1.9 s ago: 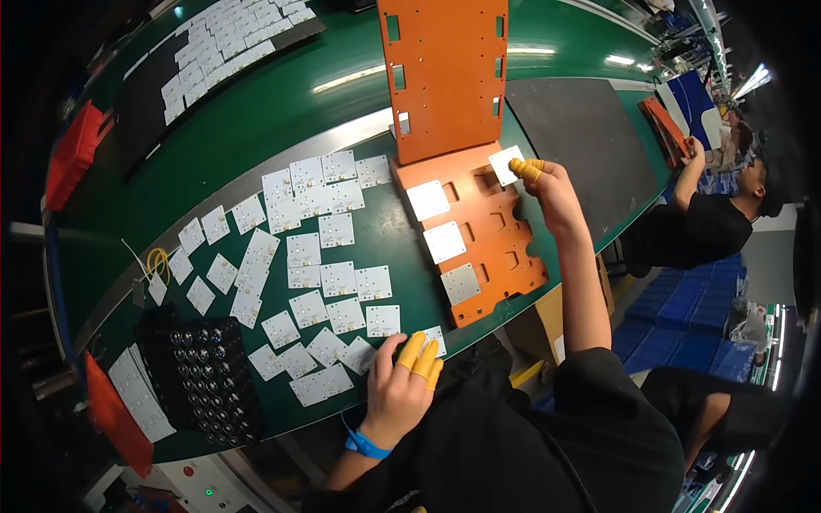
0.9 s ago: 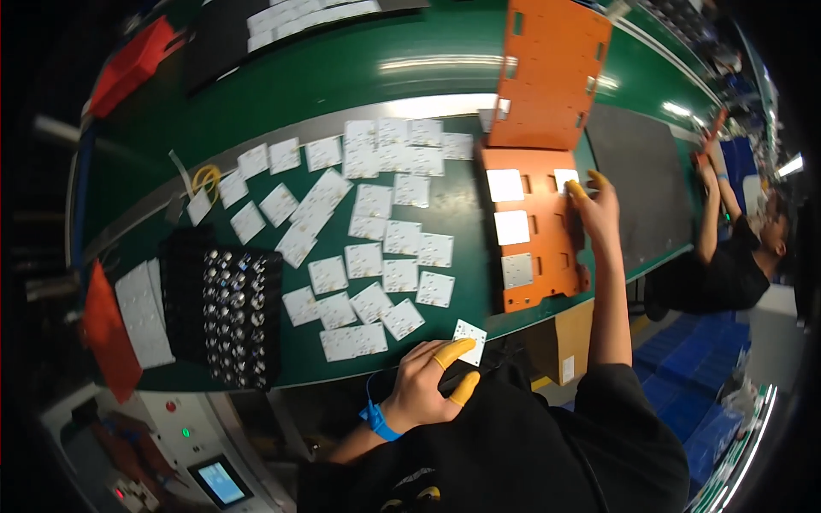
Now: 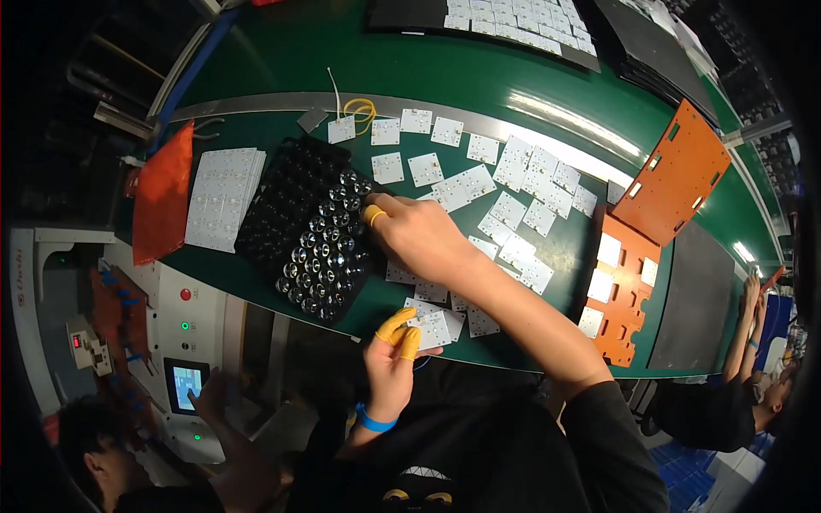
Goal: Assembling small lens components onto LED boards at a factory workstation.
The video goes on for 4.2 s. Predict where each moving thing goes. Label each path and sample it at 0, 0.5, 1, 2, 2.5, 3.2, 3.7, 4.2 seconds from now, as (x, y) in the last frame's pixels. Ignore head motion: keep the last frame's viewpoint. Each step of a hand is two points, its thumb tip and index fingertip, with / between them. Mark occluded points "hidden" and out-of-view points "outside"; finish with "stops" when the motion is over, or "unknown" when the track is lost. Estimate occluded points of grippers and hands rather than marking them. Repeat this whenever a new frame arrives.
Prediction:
white LED board: (430, 331) (464, 291) (512, 294) (542, 359) (640, 308) stops
white LED board: (485, 319) (485, 319) (485, 319) (485, 319) (482, 329) (477, 342) (472, 358) (491, 305)
small black lens: hidden (493, 298) (525, 305) hidden hidden hidden hidden hidden
left hand: (414, 333)/(409, 308) (459, 307)/(455, 283) (504, 314)/(505, 289) (533, 370)/(544, 359) (497, 360)/(498, 323) (468, 373)/(481, 366) (454, 386)/(457, 378) (479, 335)/(478, 323)
right hand: (382, 233)/(374, 217) (494, 314)/(500, 284) (516, 323)/(534, 293) (555, 361)/(540, 359) (647, 310)/(641, 315) (535, 284)/(536, 254) (367, 249)/(357, 232) (510, 327)/(515, 300)

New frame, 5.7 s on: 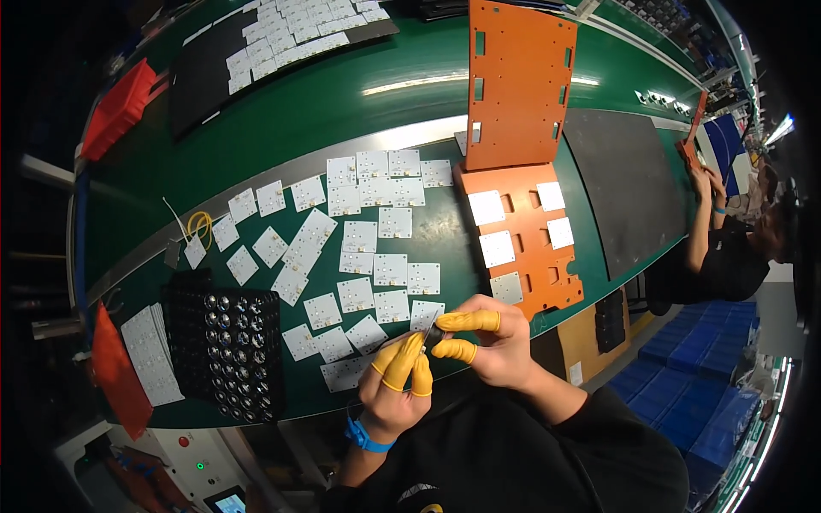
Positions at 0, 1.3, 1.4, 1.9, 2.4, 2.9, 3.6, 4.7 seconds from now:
orange hinged jig: (522, 237) (522, 237) (522, 237) (522, 237) (527, 234) (517, 237) (539, 261) (700, 214)
white LED board: (425, 339) (576, 268) (572, 268) (568, 270) (568, 270) hidden hidden hidden
left hand: (419, 352)/(414, 334) (463, 356)/(465, 342) (461, 355)/(464, 340) (463, 360)/(465, 348) (466, 382)/(469, 375) (455, 365)/(456, 359) (454, 364)/(448, 365) (455, 360)/(456, 346)
right hand: (439, 349)/(439, 320) (578, 268)/(574, 272) (576, 268)/(573, 273) (570, 251)/(574, 241) (600, 109)/(571, 120) (598, 270)/(597, 257) (561, 265)/(555, 274) (706, 265)/(697, 258)

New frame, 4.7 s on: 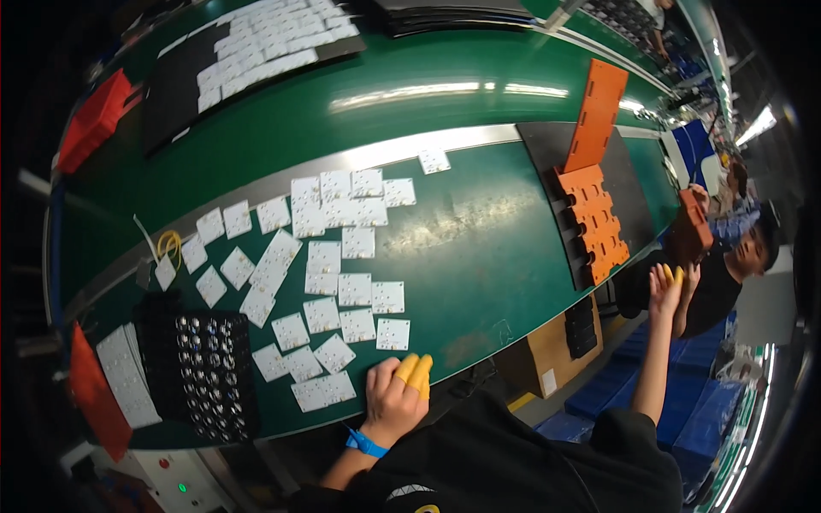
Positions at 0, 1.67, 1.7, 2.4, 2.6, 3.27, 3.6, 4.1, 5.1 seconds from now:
white LED board: (393, 333) (359, 362) (357, 362) (320, 347) (317, 309) (327, 283) (324, 293) (327, 295) (428, 286)
small black lens: hidden hidden hidden (296, 280) (327, 301) (336, 292) (333, 297) (332, 298) hidden
left hand: (427, 376)/(427, 362) (365, 350)/(355, 340) (363, 350)/(351, 338) (324, 361)/(293, 339) (325, 328)/(302, 307) (333, 312)/(314, 285) (333, 313)/(312, 287) (338, 309)/(312, 297) (418, 291)/(425, 292)
right hand: (682, 273)/(673, 266) (246, 330)/(226, 304) (238, 327)/(215, 306) (303, 302)/(277, 272) (344, 315)/(324, 284) (346, 305)/(338, 285) (345, 297)/(332, 286) (343, 271)/(338, 282) (448, 289)/(449, 268)

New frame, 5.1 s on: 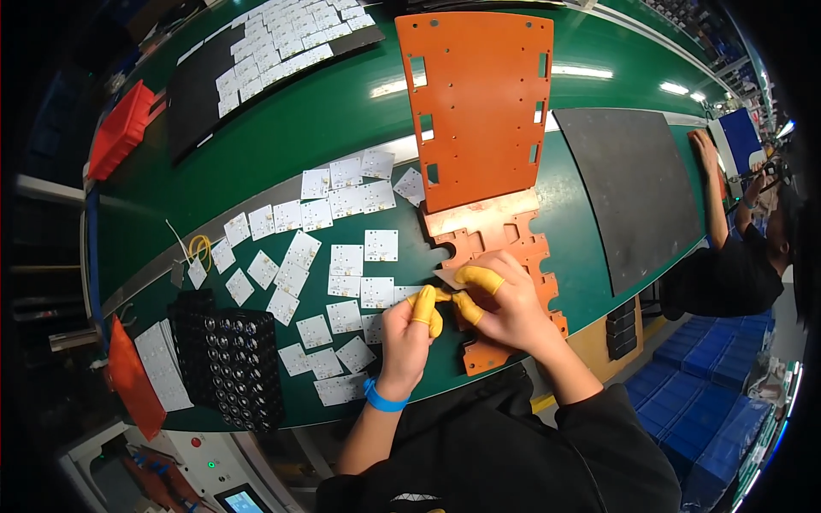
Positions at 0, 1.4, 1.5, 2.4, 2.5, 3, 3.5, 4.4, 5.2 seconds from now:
white LED board: (443, 294) (447, 251) stops
white LED board: (381, 245) (381, 245) (381, 245) (381, 245) (381, 245) (382, 278) (384, 316) (402, 322) (471, 292)
small black lens: hidden hidden hidden hidden hidden (300, 354) (404, 320) (406, 329) hidden
left hand: (435, 296)/(443, 296) (436, 270)/(427, 266) (425, 271)/(406, 256) (397, 247)/(384, 227) (398, 247)/(386, 227) (409, 257)/(394, 238) (392, 324)/(383, 297) (402, 340)/(397, 314) (413, 324)/(406, 302)
right hand: (465, 295)/(465, 275) (466, 264)/(462, 255) (466, 260)/(462, 255) (244, 342)/(240, 335) (244, 341)/(239, 334) (305, 365)/(280, 339) (410, 336)/(408, 305) (407, 341)/(412, 312) (490, 289)/(480, 282)

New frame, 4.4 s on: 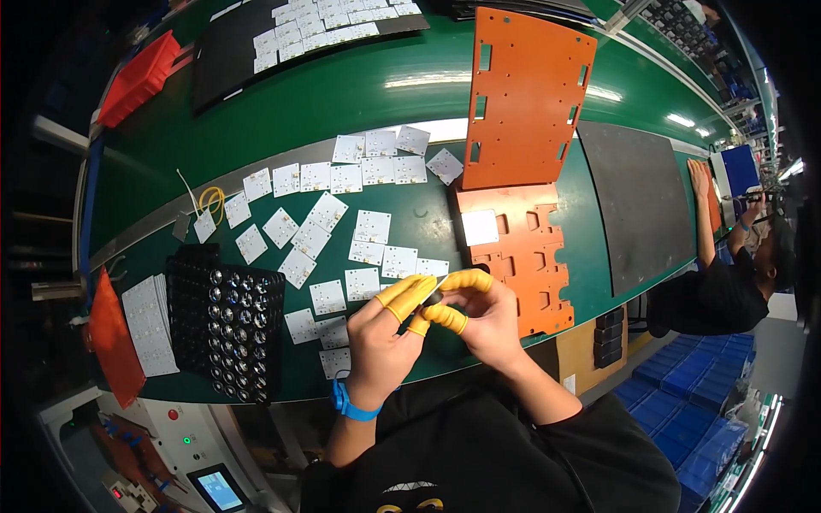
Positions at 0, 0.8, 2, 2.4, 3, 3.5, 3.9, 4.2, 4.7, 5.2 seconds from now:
white LED board: (432, 290) (495, 271) (549, 218) stops
white LED board: (432, 268) (432, 268) (453, 376) (368, 383) (340, 355) (393, 332) (411, 323) (441, 319) (476, 315) (489, 285)
small black lens: hidden hidden hidden hidden (349, 347) (404, 339) (415, 335) (442, 331) (480, 322) hidden
left hand: (425, 311)/(428, 281) (435, 297)/(433, 274) (433, 397)/(444, 384) (366, 395)/(355, 387) (342, 370)/(317, 348) (388, 353)/(380, 333) (404, 346)/(399, 328) (445, 345)/(432, 321) (480, 330)/(471, 304) (481, 295)/(486, 300)
right hand: (432, 311)/(439, 282) (511, 271)/(501, 264) (418, 266)/(406, 240) (266, 347)/(249, 334) (359, 347)/(344, 329) (411, 355)/(412, 332) (419, 346)/(424, 320) (450, 341)/(454, 315) (486, 337)/(488, 310) (494, 308)/(497, 291)

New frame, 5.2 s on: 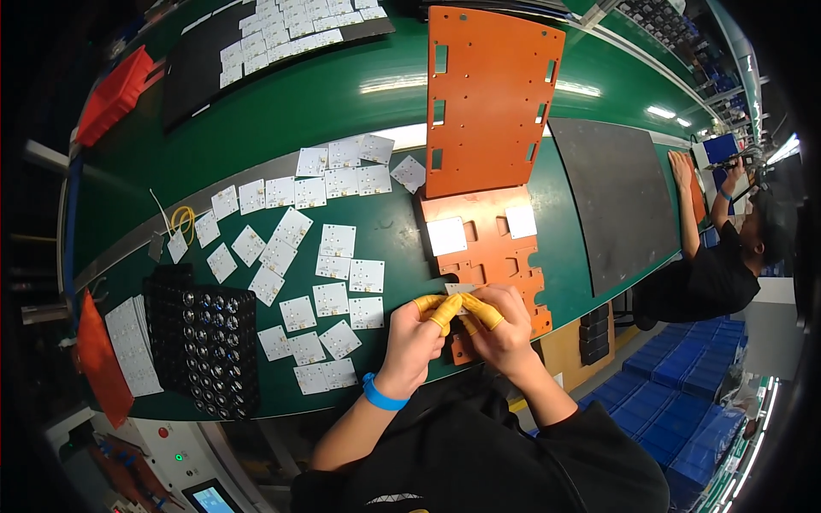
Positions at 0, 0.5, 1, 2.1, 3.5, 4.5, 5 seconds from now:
white LED board: (459, 294) (456, 274) (449, 274) (457, 279) stops
white LED board: (366, 313) (366, 313) (366, 313) (335, 399) (377, 324) (462, 343) (462, 317)
small black lens: hidden hidden hidden (266, 350) (393, 331) hidden hidden
left hand: (452, 304)/(457, 308) (444, 288)/(453, 286) (418, 320)/(400, 301) (359, 407)/(342, 391) (382, 346)/(370, 327) (458, 365)/(455, 361) (448, 341)/(449, 328)
right hand: (467, 316)/(468, 300) (454, 311)/(461, 287) (449, 299)/(450, 280) (275, 364)/(259, 342) (393, 349)/(400, 318) (459, 364)/(469, 354) (460, 357)/(462, 327)

